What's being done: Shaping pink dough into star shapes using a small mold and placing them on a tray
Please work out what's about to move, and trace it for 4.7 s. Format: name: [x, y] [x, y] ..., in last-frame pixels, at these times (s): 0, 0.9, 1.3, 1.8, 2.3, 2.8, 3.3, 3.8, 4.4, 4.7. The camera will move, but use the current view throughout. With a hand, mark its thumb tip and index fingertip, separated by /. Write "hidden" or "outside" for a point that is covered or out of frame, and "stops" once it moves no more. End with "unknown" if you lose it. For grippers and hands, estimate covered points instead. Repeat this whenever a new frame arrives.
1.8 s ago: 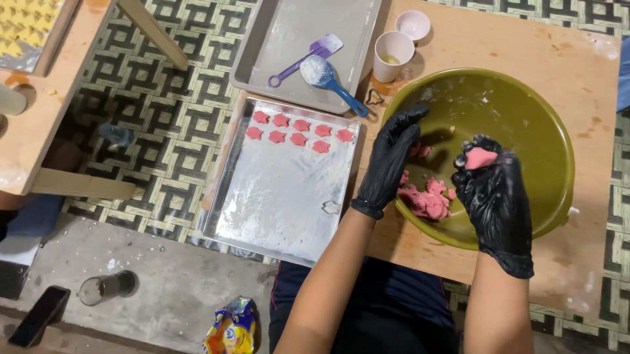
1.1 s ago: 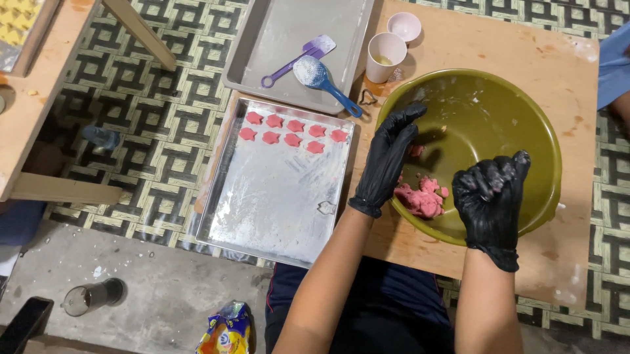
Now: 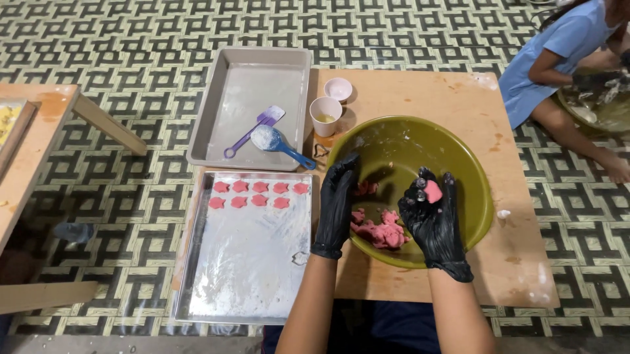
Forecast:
small pink dough ball: [432, 191] [432, 200] [420, 190] [428, 191] [431, 195] [439, 201] [429, 194] [411, 191] [422, 197] [416, 192]
right hand: [453, 179]/[442, 200] [453, 179]/[442, 183] [448, 176]/[441, 192] [446, 177]/[429, 177] [455, 180]/[437, 179] [451, 180]/[444, 190] [442, 180]/[420, 177] [424, 176]/[419, 187] [431, 180]/[425, 180] [428, 180]/[418, 172]

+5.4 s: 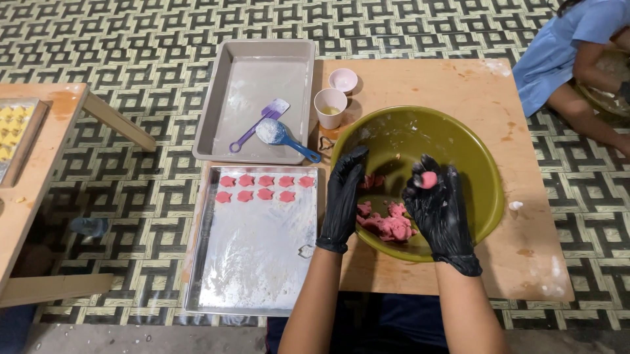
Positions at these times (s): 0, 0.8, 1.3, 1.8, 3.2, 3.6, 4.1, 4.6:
small pink dough ball: [427, 180] [428, 176] [461, 189] [421, 173] stops
crumbly pink dough lump: [387, 225] [387, 225] [387, 225] [387, 225] [382, 224] [381, 230] [386, 228] [373, 213]
left hand: [359, 165]/[362, 150] [360, 164]/[362, 148] [360, 165]/[361, 149] [350, 213]/[329, 188] [359, 219]/[328, 190] stops
right hand: [449, 167]/[428, 159] [443, 167]/[428, 154] [483, 169]/[461, 174] [416, 175]/[418, 163] [379, 212]/[372, 199] [359, 226]/[361, 221] [370, 223]/[361, 214] [368, 223]/[373, 233]

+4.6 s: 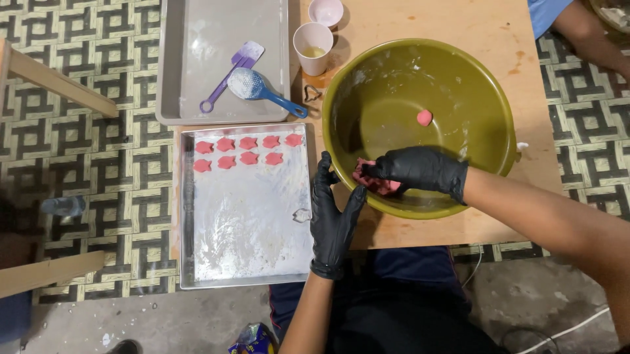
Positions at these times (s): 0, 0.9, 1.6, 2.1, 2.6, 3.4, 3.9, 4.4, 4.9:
crumbly pink dough lump: [377, 179] [374, 192] [378, 160] [369, 159] [357, 176] [368, 173] [367, 172] [368, 173] [353, 175]
left hand: [365, 185]/[325, 154] [353, 195]/[317, 165] [352, 192]/[319, 164] [350, 190]/[318, 163] [351, 186]/[317, 160] [351, 190]/[318, 163] [351, 188]/[318, 163] [349, 189]/[316, 162] [346, 189]/[314, 161]
right hand: [368, 186]/[374, 195] [378, 199]/[348, 175] [370, 156]/[368, 142] [351, 156]/[352, 142] [373, 197]/[357, 172] [385, 169]/[367, 158] [381, 180]/[387, 174] [363, 157]/[361, 154] [362, 177]/[362, 176]

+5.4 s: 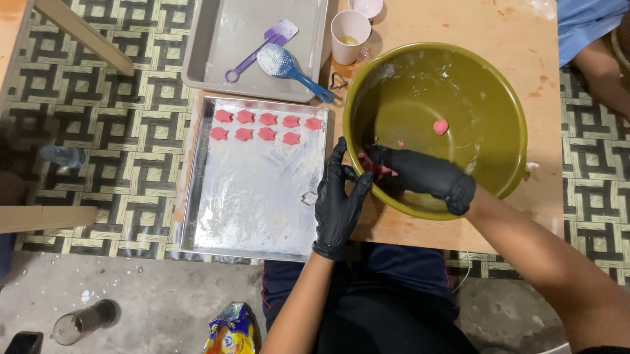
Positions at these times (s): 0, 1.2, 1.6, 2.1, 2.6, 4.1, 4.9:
right hand: [383, 174]/[375, 161] [374, 175]/[368, 169] [385, 179]/[369, 158] [373, 184]/[359, 152] [370, 169]/[365, 144] [419, 177]/[398, 139] [398, 178]/[400, 170]

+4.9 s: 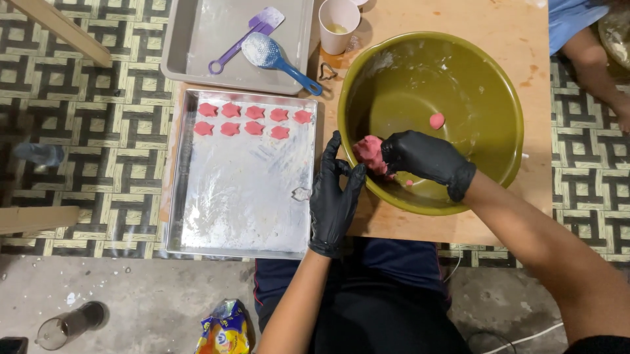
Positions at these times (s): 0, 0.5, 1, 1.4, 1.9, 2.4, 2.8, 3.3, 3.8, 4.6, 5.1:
crumbly pink dough lump: [372, 154] [375, 149] [372, 156] [378, 160] [379, 164] [381, 161] [383, 158] stops
right hand: [391, 172]/[393, 164] [394, 157]/[388, 133] [377, 173]/[364, 142] [401, 178]/[356, 147] [359, 146]/[360, 161] [388, 170]/[391, 158] [395, 148]/[392, 141] [386, 154]/[384, 145] [385, 149]/[383, 136] [383, 144]/[381, 131] [387, 149]/[383, 129]

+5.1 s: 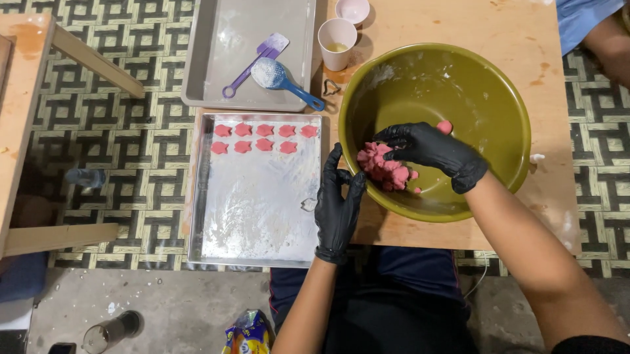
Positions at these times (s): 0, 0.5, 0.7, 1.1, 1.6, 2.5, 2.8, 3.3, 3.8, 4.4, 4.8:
small pink dough ball: [444, 127] [444, 127] [444, 127] [444, 127] [444, 127] [426, 116] [435, 123] [441, 130] [423, 143] [448, 154] [427, 132]
right hand: [386, 157]/[382, 139] [375, 159]/[374, 147] [383, 150]/[382, 141] [396, 139]/[397, 128] [416, 176]/[413, 164] [443, 115]/[427, 114] [449, 108]/[429, 110] [475, 117]/[457, 120] [458, 115]/[443, 143] [464, 127]/[456, 128] [441, 128]/[421, 115]

